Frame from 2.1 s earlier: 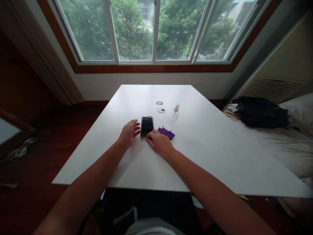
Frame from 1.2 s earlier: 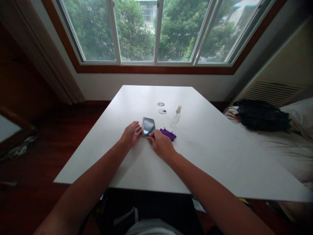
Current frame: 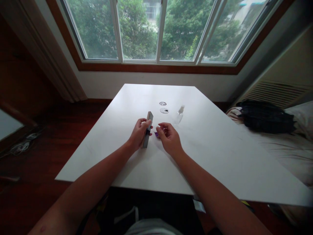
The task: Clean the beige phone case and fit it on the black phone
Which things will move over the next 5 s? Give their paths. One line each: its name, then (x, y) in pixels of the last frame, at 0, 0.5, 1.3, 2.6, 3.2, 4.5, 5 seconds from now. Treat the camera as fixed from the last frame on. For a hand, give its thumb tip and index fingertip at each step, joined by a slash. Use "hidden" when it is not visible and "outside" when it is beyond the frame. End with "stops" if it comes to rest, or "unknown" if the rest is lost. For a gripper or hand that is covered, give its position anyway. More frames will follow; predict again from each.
black-screened phone: (148, 129) (151, 130) (153, 129) (155, 132) (157, 139) (150, 133) (151, 135)
beige phone case: (148, 130) (152, 130) (154, 130) (156, 132) (158, 140) (150, 133) (151, 135)
left hand: (151, 121)/(149, 121) (158, 129)/(152, 123) (155, 137)/(157, 127) (156, 140)/(154, 127) (158, 150)/(162, 133) (142, 117)/(140, 123) (147, 120)/(142, 126)
right hand: (157, 128)/(158, 126) (157, 131)/(162, 122) (161, 127)/(167, 138) (166, 122)/(166, 134) (162, 127)/(165, 138) (160, 129)/(159, 138) (158, 143)/(165, 150)

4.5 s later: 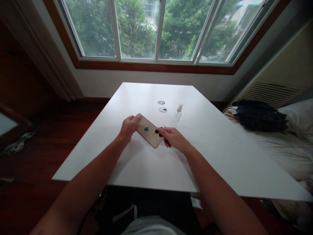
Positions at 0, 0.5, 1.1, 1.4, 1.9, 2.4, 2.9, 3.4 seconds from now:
black-screened phone: (149, 131) (149, 134) (147, 129) (147, 128) (146, 128) (145, 128) (149, 125) (154, 126)
beige phone case: (149, 131) (149, 134) (147, 129) (147, 128) (146, 128) (145, 128) (149, 126) (155, 129)
left hand: (141, 115)/(139, 122) (146, 119)/(140, 125) (142, 116)/(138, 122) (141, 117)/(138, 122) (141, 117)/(138, 121) (140, 117)/(138, 121) (144, 123)/(139, 122) (151, 138)/(145, 121)
right hand: (158, 128)/(158, 137) (157, 142)/(164, 148) (157, 135)/(160, 139) (158, 134)/(159, 137) (158, 133)/(159, 137) (156, 134)/(159, 140) (161, 130)/(161, 130) (168, 125)/(169, 118)

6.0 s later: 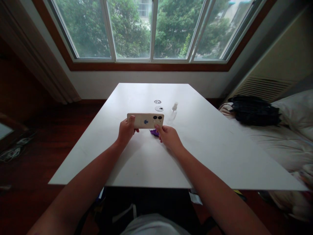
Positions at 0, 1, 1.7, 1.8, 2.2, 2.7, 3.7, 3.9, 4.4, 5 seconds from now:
black-screened phone: (146, 121) (153, 121) (153, 130) (153, 131) (151, 132) (145, 134) (135, 129) (134, 128) (129, 127) (133, 129)
beige phone case: (146, 121) (153, 121) (153, 134) (152, 135) (152, 134) (146, 138) (140, 143) (143, 144) (157, 117) (152, 122)
left hand: (133, 115)/(136, 125) (137, 117)/(154, 123) (155, 132)/(156, 121) (156, 133)/(156, 120) (154, 128)/(154, 119) (151, 125)/(157, 124) unknown
right hand: (156, 125)/(158, 136) (164, 118)/(162, 121) (160, 120)/(157, 125) (160, 120)/(157, 121) (156, 126)/(158, 115) (152, 131)/(158, 125) (148, 134)/(149, 125) (153, 128)/(152, 125) (162, 121)/(163, 120) (153, 130)/(151, 127)

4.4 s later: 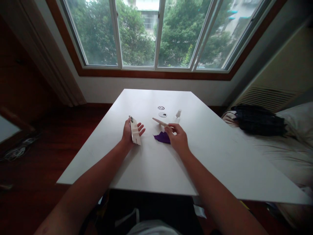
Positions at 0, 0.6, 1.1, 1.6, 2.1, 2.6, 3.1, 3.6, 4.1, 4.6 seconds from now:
black-screened phone: (135, 131) (139, 134) (136, 130) (136, 129) (140, 131) (142, 133) (150, 134) (154, 132) (153, 132) (151, 134)
beige phone case: (162, 123) (157, 127) (150, 140) (154, 144) (153, 139) (163, 134) stops
left hand: (131, 118)/(136, 121) (136, 120)/(142, 123) (133, 117)/(139, 121) (134, 116)/(138, 119) (136, 118)/(144, 122) (142, 119)/(144, 124) (142, 120)/(144, 122) (145, 123)/(150, 124) (146, 125)/(147, 133) (150, 126)/(150, 132)
right hand: (167, 128)/(168, 126) (158, 135)/(156, 132) (153, 152)/(149, 152) (165, 139)/(162, 136) (148, 156)/(146, 145) (152, 139)/(150, 137) (147, 143)/(149, 134) (156, 136)/(155, 132) (152, 141)/(155, 132) (153, 139)/(150, 134)

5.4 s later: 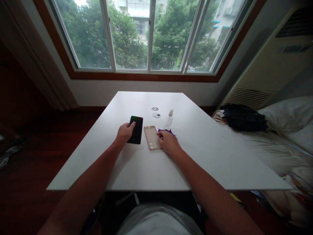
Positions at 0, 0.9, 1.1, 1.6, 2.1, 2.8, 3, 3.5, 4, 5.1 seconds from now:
black-screened phone: (135, 130) (133, 135) (133, 131) (128, 132) (131, 129) (133, 131) (132, 133) stops
beige phone case: (153, 138) (150, 135) (151, 131) (155, 130) (158, 129) (157, 129) (156, 130) (149, 128) (145, 136) (153, 140)
purple cloth: (168, 133) (168, 133) (168, 133) (168, 133) (168, 133) (168, 133) (168, 133) (168, 133) (165, 135) (165, 125)
left hand: (135, 123)/(134, 130) (131, 128)/(127, 129) (131, 125)/(129, 126) (152, 133)/(150, 130) (135, 132)/(131, 128) (137, 135)/(128, 128) (139, 134)/(129, 130) (148, 126)/(149, 129) (141, 127)/(137, 122) (156, 155)/(157, 146)
right hand: (160, 138)/(158, 135) (150, 140)/(155, 133) (150, 137)/(155, 127) (159, 125)/(153, 129) (164, 123)/(155, 125) (163, 123)/(153, 125) (160, 124)/(153, 127) (146, 137)/(151, 129) (167, 127)/(167, 128) (166, 125)/(166, 124)

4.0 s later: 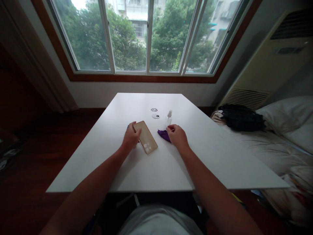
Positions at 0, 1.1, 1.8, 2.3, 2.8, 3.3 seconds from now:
beige phone case: (145, 137) (153, 141) (157, 144) (148, 135) (149, 138) (149, 138)
purple cloth: (165, 135) (164, 126) (163, 125) (158, 125) (149, 130) (157, 127)
clear spray bottle: (169, 119) (169, 119) (169, 119) (169, 119) (171, 119) (165, 127)
left hand: (141, 128)/(137, 123) (156, 156)/(157, 147) (163, 161)/(165, 153) (151, 140)/(154, 134) (148, 129)/(146, 123) (152, 131)/(151, 130)
right hand: (166, 128)/(167, 128) (165, 126)/(166, 125) (167, 124)/(167, 123) (163, 126)/(163, 124) (170, 117)/(174, 114) (161, 130)/(159, 126)

